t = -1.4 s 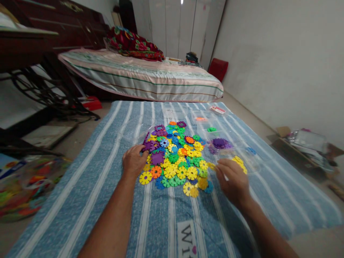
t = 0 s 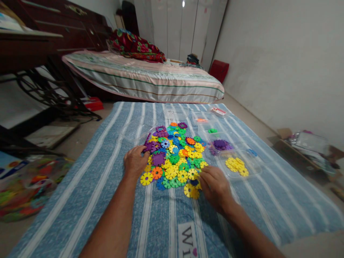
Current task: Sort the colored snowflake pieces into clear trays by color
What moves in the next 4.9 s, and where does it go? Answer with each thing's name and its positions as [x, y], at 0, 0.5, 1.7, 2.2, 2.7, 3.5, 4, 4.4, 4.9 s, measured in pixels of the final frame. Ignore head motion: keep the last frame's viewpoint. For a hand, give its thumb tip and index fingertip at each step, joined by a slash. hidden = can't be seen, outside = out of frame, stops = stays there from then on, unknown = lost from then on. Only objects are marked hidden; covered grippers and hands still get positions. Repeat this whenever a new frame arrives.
yellow snowflake piece: [193, 174] [193, 174] [206, 166] [235, 173] [235, 173] [235, 173] hidden hidden hidden
yellow snowflake piece: [204, 184] [204, 184] [204, 184] [204, 184] [203, 185] [203, 183] [214, 174] [222, 165] [222, 165]
right hand: [202, 177]/[197, 178] [220, 168]/[216, 168] [211, 167]/[209, 168] [212, 176]/[209, 180] [203, 189]/[203, 187] [205, 185]/[203, 187] [216, 175]/[212, 176] [218, 175]/[215, 178] [196, 197]/[195, 191]

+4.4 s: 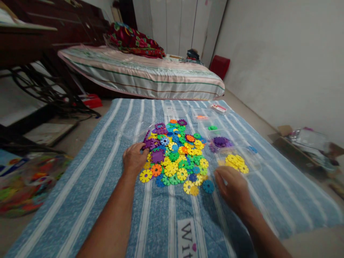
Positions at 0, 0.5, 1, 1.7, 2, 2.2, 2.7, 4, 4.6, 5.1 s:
yellow snowflake piece: [189, 187] [189, 187] [189, 187] [189, 187] [187, 187] [187, 186] [203, 170] hidden hidden hidden
right hand: [217, 173]/[214, 175] [195, 194]/[194, 188] [198, 191]/[198, 195] [195, 188]/[194, 182] [188, 195]/[187, 186] [187, 191]/[187, 187] [206, 175]/[202, 177] [192, 180]/[192, 177] [193, 181]/[191, 178] [195, 182]/[190, 180]

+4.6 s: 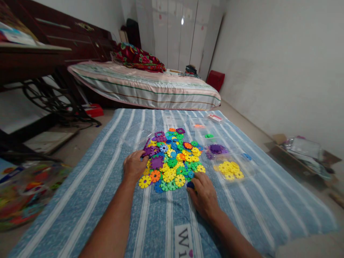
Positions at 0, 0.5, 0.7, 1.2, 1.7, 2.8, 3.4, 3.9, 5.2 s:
dark blue snowflake piece: [190, 185] [190, 187] [189, 187] [186, 187] [186, 187] [185, 190] stops
left hand: [146, 156]/[147, 153] [145, 156]/[146, 153] [145, 157]/[146, 153] [143, 158]/[144, 154] [143, 158]/[143, 155] [150, 161]/[154, 156] [155, 159]/[158, 155] [173, 163]/[177, 161] [145, 157]/[148, 158]
right hand: [191, 187]/[189, 184] [193, 188]/[188, 186] [193, 188]/[188, 186] [191, 189]/[186, 185] [188, 189]/[184, 185] [189, 189]/[184, 186] [188, 190]/[184, 186] [188, 168]/[183, 157] [164, 171]/[168, 167]

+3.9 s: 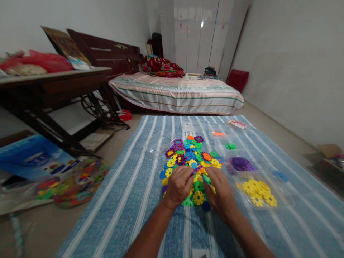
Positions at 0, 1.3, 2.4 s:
purple square snowflake piece: hidden [178, 179] [242, 158]
left hand: [193, 175]/[196, 173] [166, 164]/[168, 164] [167, 165]/[169, 165]
right hand: [208, 183]/[203, 170] [183, 180]/[187, 177] [247, 150]/[248, 152]

